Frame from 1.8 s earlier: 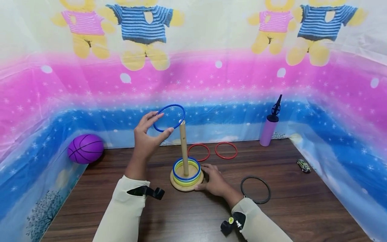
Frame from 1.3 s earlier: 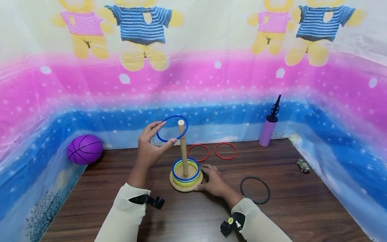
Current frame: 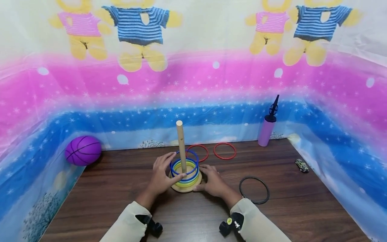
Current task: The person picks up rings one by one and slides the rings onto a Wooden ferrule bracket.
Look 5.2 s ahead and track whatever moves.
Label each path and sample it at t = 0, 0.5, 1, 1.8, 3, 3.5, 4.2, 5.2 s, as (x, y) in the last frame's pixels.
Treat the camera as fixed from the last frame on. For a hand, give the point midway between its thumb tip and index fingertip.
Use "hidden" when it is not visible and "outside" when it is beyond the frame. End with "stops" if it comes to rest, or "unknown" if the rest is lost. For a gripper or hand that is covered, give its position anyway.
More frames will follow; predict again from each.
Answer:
left hand: (177, 161) (179, 165) (179, 166) (175, 166) (173, 175) stops
right hand: (191, 174) (192, 174) (191, 174) (192, 175) (203, 156) (201, 153) stops

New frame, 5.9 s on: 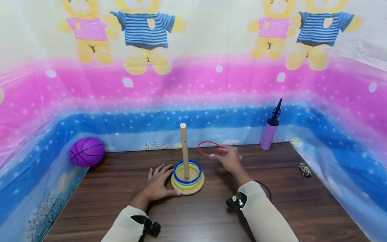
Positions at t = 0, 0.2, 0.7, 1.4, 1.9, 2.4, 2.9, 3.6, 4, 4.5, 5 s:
red plastic ring: (209, 149) (211, 148) (211, 136) (199, 126) (186, 141) (190, 153) (189, 163) (188, 169) stops
right hand: (209, 151) (210, 150) (211, 140) (201, 133) (190, 145) (193, 156) (192, 164) (191, 170) (190, 171) (195, 164) (211, 152)

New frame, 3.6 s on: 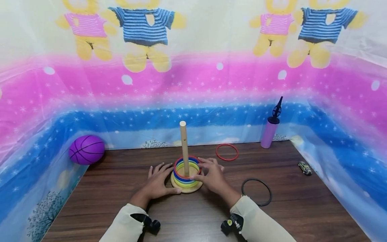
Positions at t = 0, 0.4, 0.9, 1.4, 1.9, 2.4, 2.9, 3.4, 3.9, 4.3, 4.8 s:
red plastic ring: (227, 152) (227, 152) (227, 152) (227, 152) (227, 152) (227, 152) (226, 153) (226, 152) (224, 153) (221, 149) (218, 143)
right hand: (190, 168) (190, 169) (195, 162) (211, 151) (220, 146) (223, 148) (223, 150) (222, 152) (220, 150) (218, 148) (215, 144)

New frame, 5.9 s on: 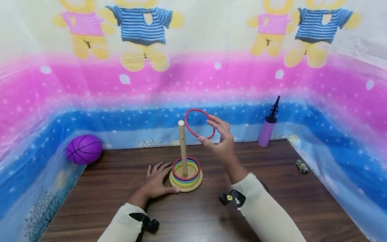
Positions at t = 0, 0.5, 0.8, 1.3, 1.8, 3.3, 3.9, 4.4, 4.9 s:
red plastic ring: (200, 124) (188, 137) (187, 148) (187, 160) (187, 165) stops
right hand: (198, 129) (186, 140) (187, 151) (186, 161) (187, 166) (191, 168) (214, 170) (235, 171) (246, 176)

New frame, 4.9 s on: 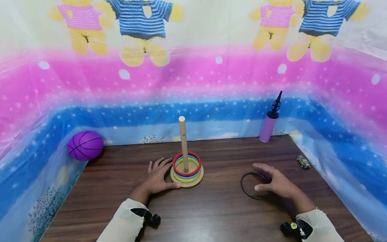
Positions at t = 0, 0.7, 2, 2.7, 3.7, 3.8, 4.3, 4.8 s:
black plastic ring: (256, 186) (255, 186) (250, 176) (244, 154) (216, 124) (211, 123) (189, 123) hidden
right hand: (247, 173) (250, 180) (245, 173) (240, 154) (213, 128) (208, 126) (189, 127) unknown

